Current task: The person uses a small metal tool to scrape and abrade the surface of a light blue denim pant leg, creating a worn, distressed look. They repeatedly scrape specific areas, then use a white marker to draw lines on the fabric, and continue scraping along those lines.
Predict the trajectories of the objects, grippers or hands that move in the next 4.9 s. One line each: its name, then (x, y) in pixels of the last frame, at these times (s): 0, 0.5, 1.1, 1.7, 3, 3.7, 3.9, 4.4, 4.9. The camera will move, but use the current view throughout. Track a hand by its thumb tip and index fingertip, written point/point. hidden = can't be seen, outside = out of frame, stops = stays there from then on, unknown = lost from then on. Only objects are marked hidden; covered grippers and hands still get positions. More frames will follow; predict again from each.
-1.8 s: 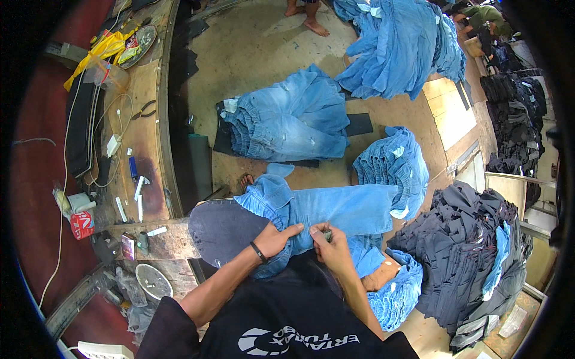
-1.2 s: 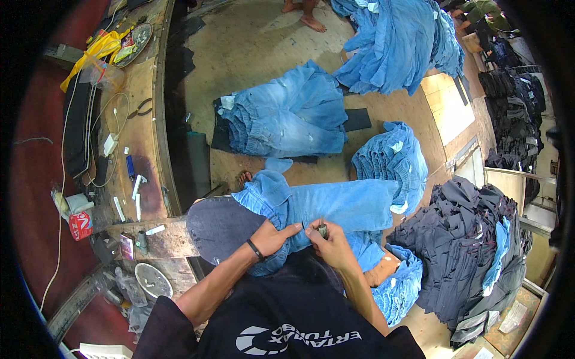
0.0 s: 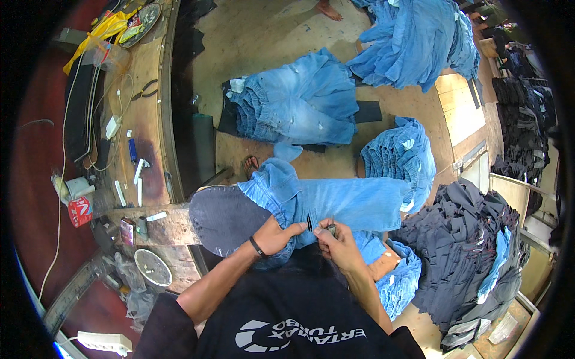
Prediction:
small metal scraping knife: (327, 230) (328, 230) (328, 230) (331, 230) (348, 222) (330, 234) (344, 226) (332, 222) (341, 209)
left hand: (305, 227)/(307, 211) (305, 224)/(305, 210) (303, 223)/(305, 212) (305, 220)/(306, 212) (304, 221)/(306, 215) (288, 213)/(298, 227) (289, 214)/(300, 225) (287, 211)/(295, 225) (282, 211)/(295, 224)
right hand: (315, 230)/(317, 236) (314, 228)/(318, 237) (313, 228)/(317, 235) (313, 226)/(316, 230) (333, 221)/(337, 218) (325, 237)/(332, 228) (332, 229)/(336, 224) (329, 220)/(333, 214) (331, 215)/(334, 210)

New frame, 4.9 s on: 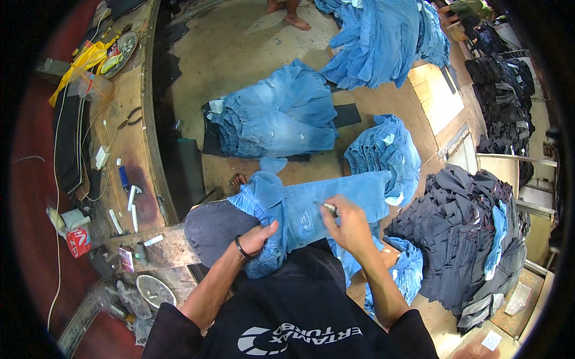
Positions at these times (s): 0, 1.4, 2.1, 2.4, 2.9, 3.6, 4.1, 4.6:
small metal scraping knife: (330, 209) (336, 216) (325, 233) (322, 232) (333, 215) (332, 204) (310, 234) (318, 241)
left hand: (273, 220)/(288, 232) (269, 218)/(288, 220) (268, 216)/(287, 215) stops
right hand: (320, 216)/(323, 211) (324, 221)/(326, 216) (320, 231)/(323, 225) (319, 231)/(322, 226) (321, 224)/(323, 219) (327, 207)/(330, 201) (309, 231)/(313, 217) (307, 243)/(311, 228)

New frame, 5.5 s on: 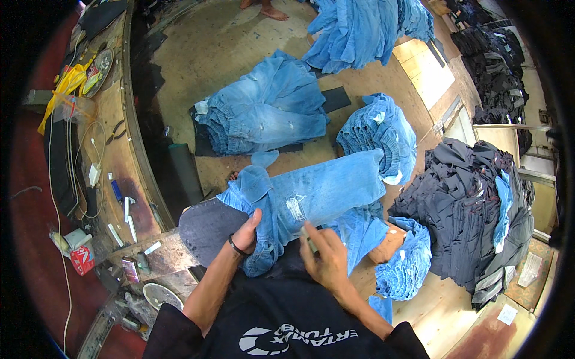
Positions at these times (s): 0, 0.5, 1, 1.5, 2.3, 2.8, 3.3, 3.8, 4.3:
small metal scraping knife: (310, 242) (304, 228) (304, 221) (320, 222) (333, 200) (324, 219) (326, 216) (314, 224) (310, 234)
left hand: (255, 208)/(278, 203) (255, 208)/(280, 205) (258, 207)/(282, 207) (259, 206)/(282, 206) (259, 204)/(278, 201) (252, 215)/(249, 208) (305, 219)/(308, 209) (299, 229)/(302, 222) (284, 229)/(282, 227)
right hand: (301, 241)/(304, 223) (297, 231)/(301, 214) (296, 221)/(299, 204) (311, 220)/(312, 214) (324, 202)/(324, 190) (312, 217)/(314, 218) (312, 215)/(315, 219) (314, 228)/(310, 224) (305, 233)/(304, 231)

